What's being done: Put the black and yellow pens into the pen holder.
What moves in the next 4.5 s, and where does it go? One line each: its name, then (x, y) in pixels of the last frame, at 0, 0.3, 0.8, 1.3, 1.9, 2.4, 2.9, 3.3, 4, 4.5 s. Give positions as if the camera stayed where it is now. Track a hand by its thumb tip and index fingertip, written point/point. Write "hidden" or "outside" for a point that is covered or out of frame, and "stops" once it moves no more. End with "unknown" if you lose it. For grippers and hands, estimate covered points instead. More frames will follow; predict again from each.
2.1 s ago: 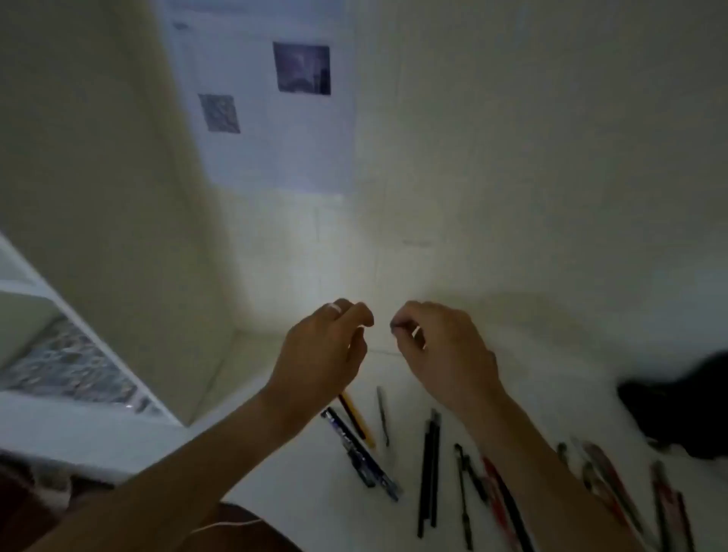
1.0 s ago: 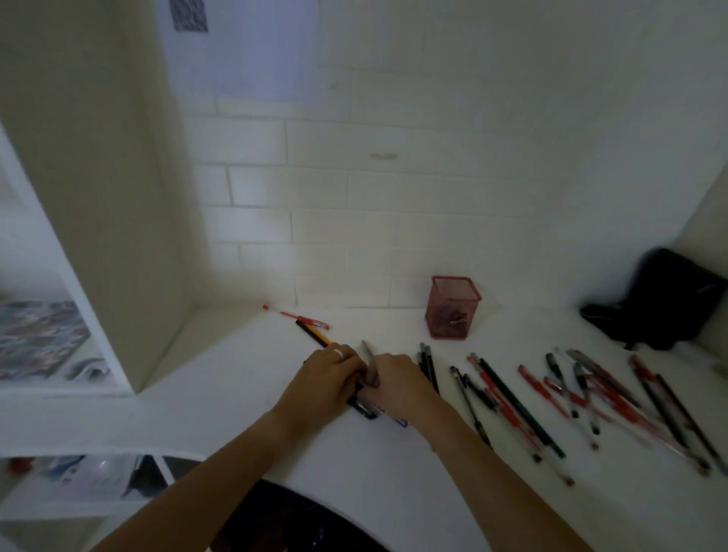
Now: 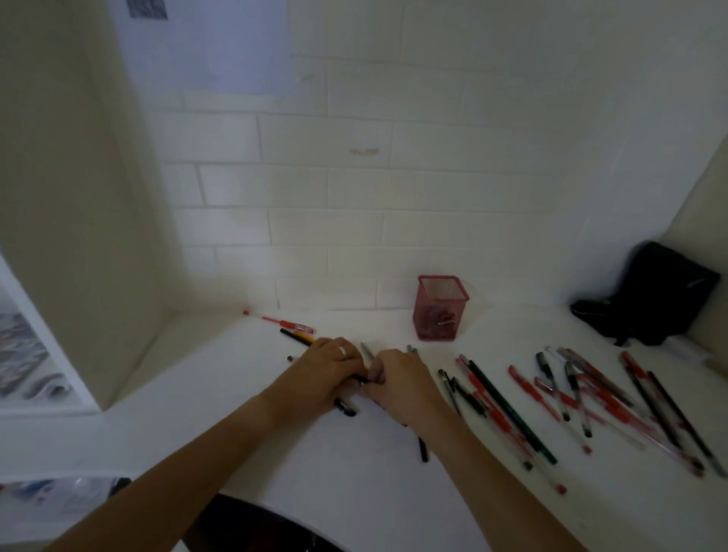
black pencil with silver end: (362, 379) (407, 294) (483, 250) (449, 285) (457, 287) stops
yellow pencil: (305, 336) (305, 336) (305, 336) (305, 336) (350, 357) (356, 359) (376, 285) (441, 226) (453, 272) (453, 272)
slim silver pen: (369, 355) (369, 355) (369, 355) (369, 355) (368, 363) (369, 365) (476, 273) (466, 280) stops
left hand: (354, 374)/(372, 373) (387, 300)/(388, 299) (421, 288)/(424, 277) (424, 306)/(423, 281) (323, 355)/(356, 337) (345, 352)/(354, 352) (368, 293)/(375, 286) (440, 231)/(440, 228) (430, 280)/(419, 270) (362, 349)/(369, 344)
right hand: (360, 383)/(372, 378) (421, 290)/(420, 285) (504, 238)/(500, 240) (446, 283)/(453, 287) (370, 371)/(378, 360) (380, 368)/(381, 369) (495, 268)/(505, 261) (479, 262)/(484, 242) (465, 287)/(471, 289) (395, 376)/(418, 368)

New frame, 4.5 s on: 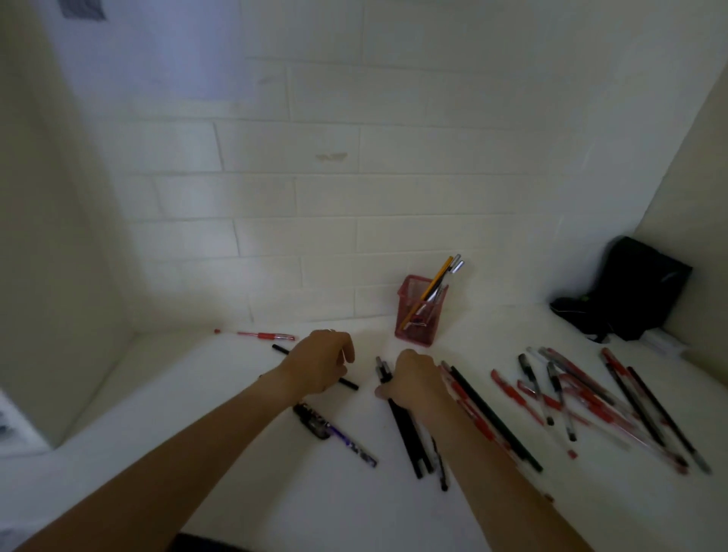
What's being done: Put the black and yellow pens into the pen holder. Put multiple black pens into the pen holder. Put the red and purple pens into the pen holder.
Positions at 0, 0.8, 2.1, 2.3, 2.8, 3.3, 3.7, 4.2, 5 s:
bunch of black pencils: (404, 421) (405, 436) (477, 256) (451, 277) (440, 282) stops
red gel pen: (256, 335) (256, 335) (256, 335) (256, 335) (256, 335) (246, 333) (287, 341) (351, 373) (337, 312)
plain black pencil: (315, 368) (315, 368) (315, 368) (315, 368) (315, 368) (315, 368) (315, 367) (353, 378) hidden
purple patterned pen: (338, 435) (338, 435) (338, 435) (338, 435) (338, 435) (338, 435) (338, 435) (338, 435) (335, 408)
left hand: (340, 362)/(348, 356) (367, 362)/(381, 346) (411, 292)/(414, 273) (409, 308)/(423, 300) (411, 309)/(422, 288) (271, 335)/(278, 327) (288, 338)/(305, 334) (361, 369)/(363, 361) (329, 326)/(342, 313)
right hand: (375, 389)/(398, 379) (383, 397)/(398, 386) (485, 243)/(478, 252) (451, 266)/(451, 280) (429, 283)/(454, 290) (339, 374)/(345, 365) (364, 376)/(364, 377) (382, 371)/(395, 352) (331, 415)/(334, 400)

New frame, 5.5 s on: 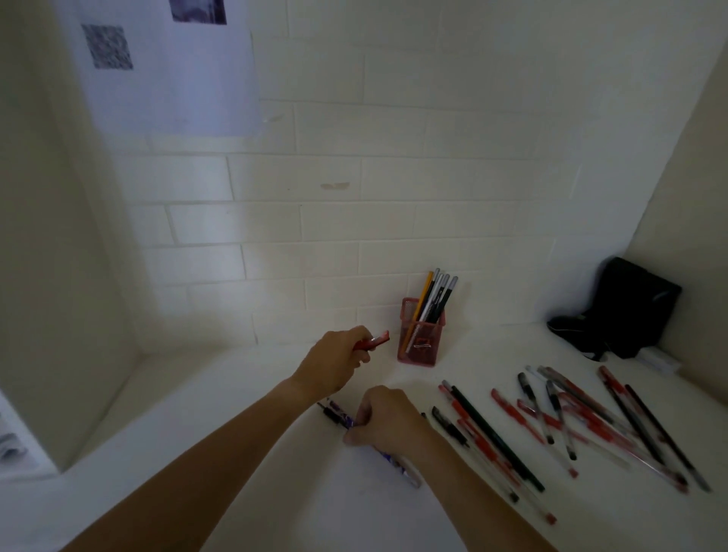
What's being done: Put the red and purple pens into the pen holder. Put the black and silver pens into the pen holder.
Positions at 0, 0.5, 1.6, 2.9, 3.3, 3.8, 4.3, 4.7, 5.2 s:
red gel pen: (362, 345) (373, 324) (419, 275) (418, 294) (419, 302) stops
plain black pencil: hidden (379, 340) (423, 272) (426, 287) (427, 295) stops
purple patterned pen: (373, 443) (400, 341) (427, 263) (435, 284) (438, 292) stops
black-capped clear gel pen: (332, 415) (332, 415) (332, 415) (332, 415) (347, 396) (379, 408) (423, 438) (427, 446) (435, 443)
black and silver gel pen: (437, 445) (437, 445) (437, 445) (437, 445) (437, 445) (423, 455) (416, 439) (422, 440) (431, 439)
black-capped clear gel pen: (473, 454) (473, 454) (473, 454) (473, 454) (473, 454) (473, 454) (473, 454) (453, 433) (459, 404)
left hand: (358, 350)/(368, 348) (380, 322)/(383, 318) (425, 276)/(432, 277) (419, 307)/(415, 288) (344, 381)/(357, 374) (368, 397)/(377, 395) (422, 419)/(415, 397) (428, 423)/(419, 403) (439, 420)/(428, 405)
right hand: (345, 437)/(362, 430) (397, 336)/(395, 342) (423, 291)/(423, 296) (430, 293)/(424, 290) (443, 354)/(441, 351) (411, 407)/(416, 411) (447, 388)/(450, 388) (452, 414)/(459, 416) (452, 403)/(462, 408)

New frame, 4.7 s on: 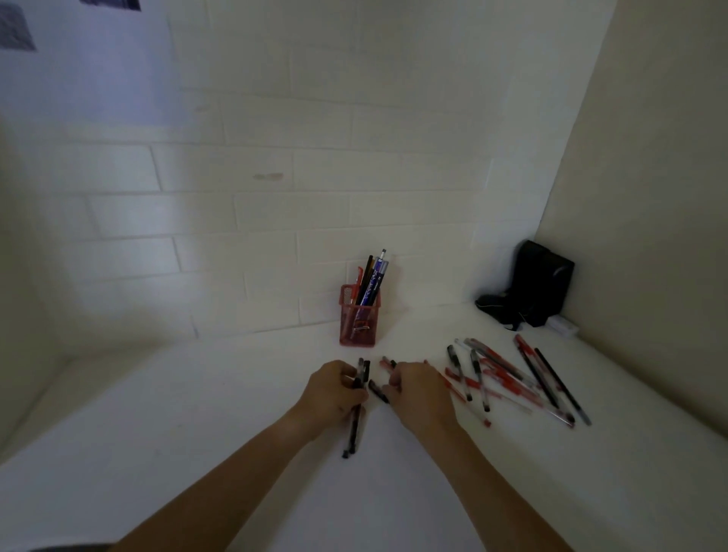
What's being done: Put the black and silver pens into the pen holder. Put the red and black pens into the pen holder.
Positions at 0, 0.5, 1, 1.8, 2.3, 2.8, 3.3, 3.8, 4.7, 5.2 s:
black-capped clear gel pen: (355, 407) (363, 403) (368, 337) (369, 286) (369, 289) (369, 289) (369, 289) (369, 289) hidden hidden
black and silver gel pen: (358, 410) (366, 407) (371, 337) (372, 286) (373, 289) (373, 289) (373, 289) (373, 289) hidden hidden
black-capped clear gel pen: (388, 402) (391, 374) (388, 304) (377, 282) (378, 287) (378, 287) (378, 287) (378, 287) hidden hidden
red gel pen: (405, 388) (405, 388) (405, 388) (405, 388) (405, 388) (412, 396) (409, 371) (390, 334) (358, 273) (363, 286)
red gel pen: (427, 426) (427, 426) (427, 426) (427, 426) (427, 426) (427, 426) (427, 426) (424, 421) (380, 275) (371, 281)
left hand: (365, 394)/(357, 378) (373, 390)/(365, 379) (373, 327)/(378, 312) (361, 294)/(353, 279) (365, 319)/(370, 303) (382, 376)/(381, 350) (371, 369)/(373, 358) (359, 367)/(370, 365) (361, 266)/(357, 261) (363, 296)/(361, 293)
right hand: (386, 384)/(394, 386) (385, 374)/(395, 378) (380, 307)/(382, 307) (371, 285)/(382, 277) (391, 320)/(389, 322) (393, 392)/(415, 394) (413, 372)/(421, 377) (415, 408)/(424, 395) (372, 287)/(376, 281) (372, 285)/(376, 289)

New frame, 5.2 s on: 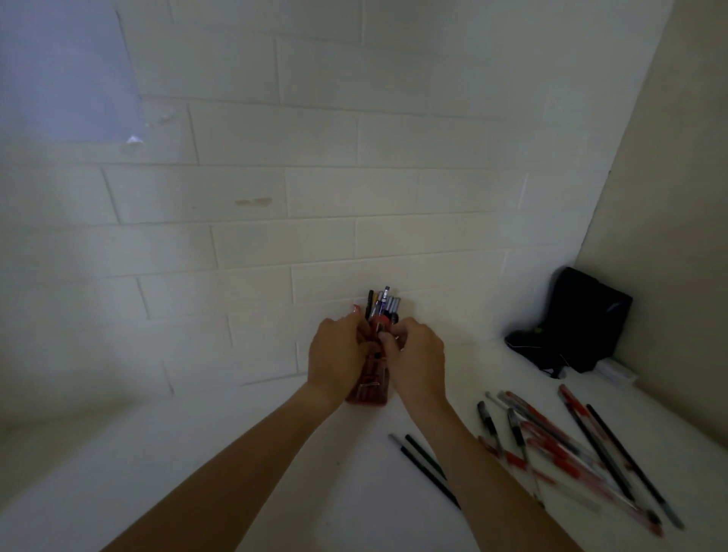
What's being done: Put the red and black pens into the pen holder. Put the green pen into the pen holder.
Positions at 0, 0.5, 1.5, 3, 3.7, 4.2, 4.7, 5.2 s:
pair of green and black pencils: (428, 469) (428, 469) (405, 413) (393, 336) (393, 336) (393, 336) hidden hidden
red gel pen: (467, 450) (467, 450) (467, 450) (481, 463) (461, 476) (472, 481) (367, 343) (359, 318)
red gel pen: (537, 473) hidden hidden hidden hidden (482, 461) (370, 343) (363, 318)
black-capped clear gel pen: (491, 430) hidden hidden hidden (502, 430) (478, 440) (450, 345) (401, 322)
left hand: (373, 344)/(370, 340) (388, 401)/(401, 396) (384, 354)/(383, 369) (386, 381)/(390, 364) (470, 466)/(458, 464) (472, 466)/(470, 468) (371, 334)/(372, 331) (366, 323)/(363, 316)
right hand: (384, 331)/(389, 336) (422, 458)/(446, 451) (396, 383)/(396, 386) (453, 423)/(470, 434) (494, 444)/(513, 455) (473, 443)/(473, 441) (443, 356)/(442, 353) (396, 333)/(393, 334)

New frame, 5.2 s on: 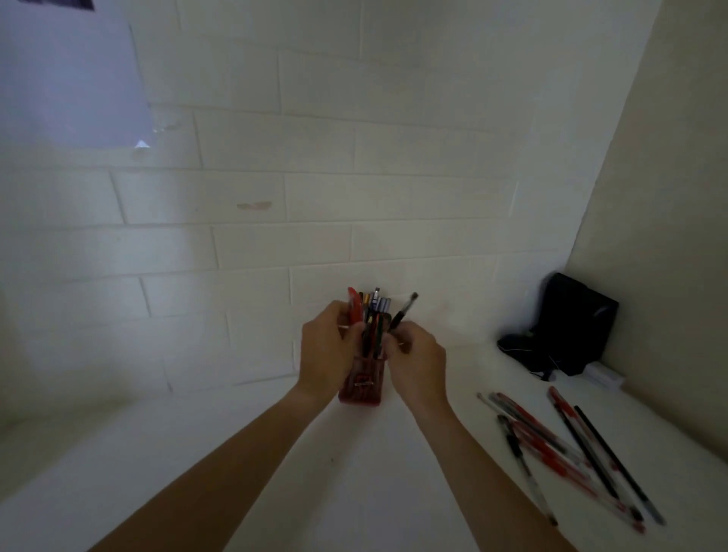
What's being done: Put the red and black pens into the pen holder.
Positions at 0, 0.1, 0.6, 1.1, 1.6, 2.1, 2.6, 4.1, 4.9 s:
red gel pen: (354, 319) (356, 328) (368, 329) (368, 329) (368, 329) (368, 329) (368, 329) hidden hidden
red gel pen: (358, 319) (360, 328) (372, 329) (372, 329) (372, 329) (372, 329) (372, 329) hidden hidden
black-capped clear gel pen: (395, 323) (387, 329) (382, 335) (382, 335) (382, 335) (382, 335) (382, 335) hidden hidden
black-capped clear gel pen: (527, 469) (527, 469) (527, 469) (527, 469) (524, 459) (488, 446) (487, 434) (359, 340) (362, 336)
bunch of red and grey pens: (548, 448) (548, 448) (548, 448) (548, 448) (528, 438) (487, 427) (490, 431) (511, 495) (511, 495)
left hand: (360, 323)/(358, 317) (361, 335)/(357, 330) (349, 340)/(359, 333) (364, 365)/(348, 333) (448, 440)/(460, 418) (452, 456)/(458, 442) (468, 429)/(475, 447) (350, 318)/(350, 321) (359, 374)/(354, 359)
right hand: (389, 334)/(387, 335) (382, 344)/(380, 343) (376, 338)/(391, 331) (432, 368)/(432, 374) (512, 455)/(539, 446) (476, 466)/(490, 467) (472, 453)/(482, 441) (374, 344)/(378, 349) (452, 391)/(453, 400)

